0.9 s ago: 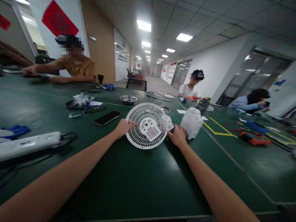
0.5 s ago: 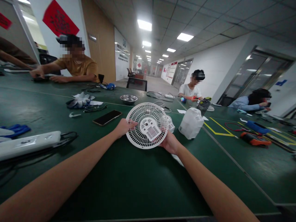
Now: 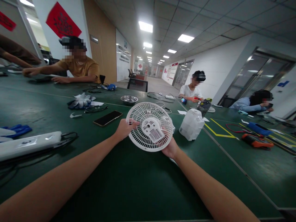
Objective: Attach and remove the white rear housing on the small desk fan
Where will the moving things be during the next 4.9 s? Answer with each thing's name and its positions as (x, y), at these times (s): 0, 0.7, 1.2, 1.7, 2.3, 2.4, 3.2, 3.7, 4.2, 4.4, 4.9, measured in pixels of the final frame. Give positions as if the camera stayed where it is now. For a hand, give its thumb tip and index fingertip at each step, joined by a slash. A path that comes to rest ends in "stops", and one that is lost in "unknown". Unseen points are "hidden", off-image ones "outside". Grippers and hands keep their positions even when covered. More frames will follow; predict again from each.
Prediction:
white fan grille with motor: (149, 127) (144, 137) (143, 141) (143, 140) (143, 143) (143, 143) (143, 145) stops
white rear housing with label: (173, 127) (173, 127) (166, 126) (166, 123) (149, 125) (148, 128) stops
left hand: (140, 122)/(138, 124) (136, 121)/(139, 125) (138, 124)/(140, 127) (138, 124)/(140, 126) (138, 124)/(140, 126) (138, 124)/(140, 126) (145, 133)/(147, 124) (146, 136)/(147, 127) (145, 137)/(148, 124) stops
right hand: (161, 128)/(156, 129) (154, 138)/(160, 125) (167, 129)/(173, 119) (173, 124)/(171, 124) (158, 135)/(163, 119) (156, 138)/(161, 121) (157, 137)/(160, 121) (157, 136)/(160, 120) (155, 136)/(158, 119) stops

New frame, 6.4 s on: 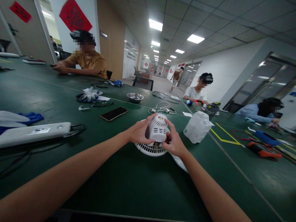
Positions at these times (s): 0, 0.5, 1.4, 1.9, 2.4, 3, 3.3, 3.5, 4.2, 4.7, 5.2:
white fan grille with motor: (151, 146) (151, 146) (153, 140) (152, 137) (160, 126) (158, 128) (157, 128) (155, 127) (154, 127) (155, 125) (151, 131)
white rear housing with label: (158, 128) (158, 129) (163, 127) (165, 125) (170, 130) (170, 131) (185, 122) (184, 125) (185, 130) stops
left hand: (154, 142)/(157, 113) (154, 141)/(157, 114) (151, 128)/(154, 115) (142, 119)/(144, 120) (144, 116)/(145, 115) (148, 122)/(147, 123) (147, 122)/(146, 123) (146, 122)/(144, 123) (146, 121)/(144, 123) (145, 120)/(144, 121) (137, 114)/(141, 123)
right hand: (162, 143)/(164, 120) (162, 144)/(164, 122) (168, 130)/(172, 117) (161, 136)/(171, 118) (172, 125)/(165, 126) (168, 127)/(162, 128) (177, 126)/(185, 119) (178, 130)/(185, 122) (171, 126)/(168, 128) (167, 127)/(162, 128) (164, 133)/(171, 125)

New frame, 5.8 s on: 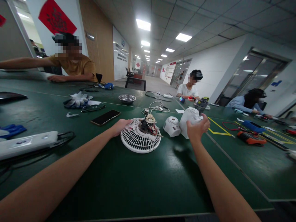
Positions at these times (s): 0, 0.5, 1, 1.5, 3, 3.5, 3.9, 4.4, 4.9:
stack of white housings: (190, 121) (188, 119) (188, 111) (179, 114) (188, 118) (186, 122) stops
white vented rear housing: hidden hidden hidden hidden (194, 108) (164, 120) (164, 124) (161, 120) (154, 118)
right hand: (189, 121)/(201, 114) (181, 126)/(193, 123) (180, 118)/(194, 116) (175, 121)/(186, 117) (189, 117)/(203, 113) (166, 126)/(172, 120) (164, 131)/(172, 122) (168, 121)/(165, 123) (159, 124)/(162, 118)

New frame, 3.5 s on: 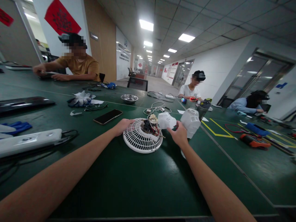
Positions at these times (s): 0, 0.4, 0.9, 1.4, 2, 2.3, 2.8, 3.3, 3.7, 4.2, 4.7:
white fan grille with motor: (143, 134) (143, 135) (143, 135) (143, 136) (143, 138) (144, 142) (143, 145) stops
white vented rear housing: (166, 121) (167, 124) (164, 120) (156, 118) (152, 124) (153, 125) stops
left hand: (136, 120)/(136, 123) (136, 120)/(137, 123) (137, 120)/(136, 123) (137, 120)/(137, 124) (138, 121)/(137, 117) (145, 134)/(147, 122) (146, 135)/(147, 125) stops
right hand: (168, 127)/(175, 121) (166, 132)/(174, 123) (170, 122)/(167, 123) (162, 124)/(164, 118) (156, 132)/(160, 118) (157, 135)/(160, 119) (157, 136)/(160, 120) stops

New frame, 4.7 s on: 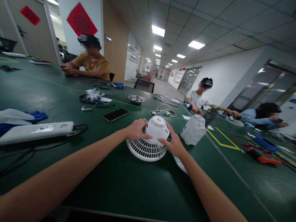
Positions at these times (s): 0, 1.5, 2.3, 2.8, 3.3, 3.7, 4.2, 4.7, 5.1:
white fan grille with motor: (147, 146) (151, 145) (151, 138) (151, 138) (157, 126) (154, 129) (154, 131) stops
white vented rear housing: (157, 129) (158, 129) (161, 127) (161, 126) (163, 129) (165, 131) (180, 127) (180, 133) (180, 133)
left hand: (152, 137)/(151, 126) (153, 142)/(157, 118) (145, 123)/(146, 119) (144, 122)/(146, 119) (144, 119)/(147, 120) (147, 123)/(146, 124) stops
right hand: (160, 139)/(164, 121) (161, 144)/(164, 122) (167, 137)/(169, 122) (159, 139)/(170, 120) unknown

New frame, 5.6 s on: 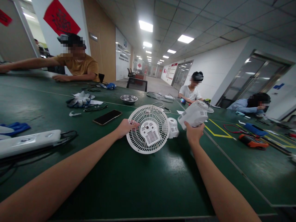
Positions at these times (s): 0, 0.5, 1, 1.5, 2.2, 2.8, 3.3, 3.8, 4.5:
stack of white housings: (193, 115) (177, 115) (188, 120) (188, 120) (189, 121) (190, 121) (188, 121) stops
right hand: (185, 122)/(197, 121) (170, 124)/(180, 122) (185, 124)/(196, 121) (191, 120)/(201, 118) (192, 119)/(205, 118) (192, 120)/(202, 117) stops

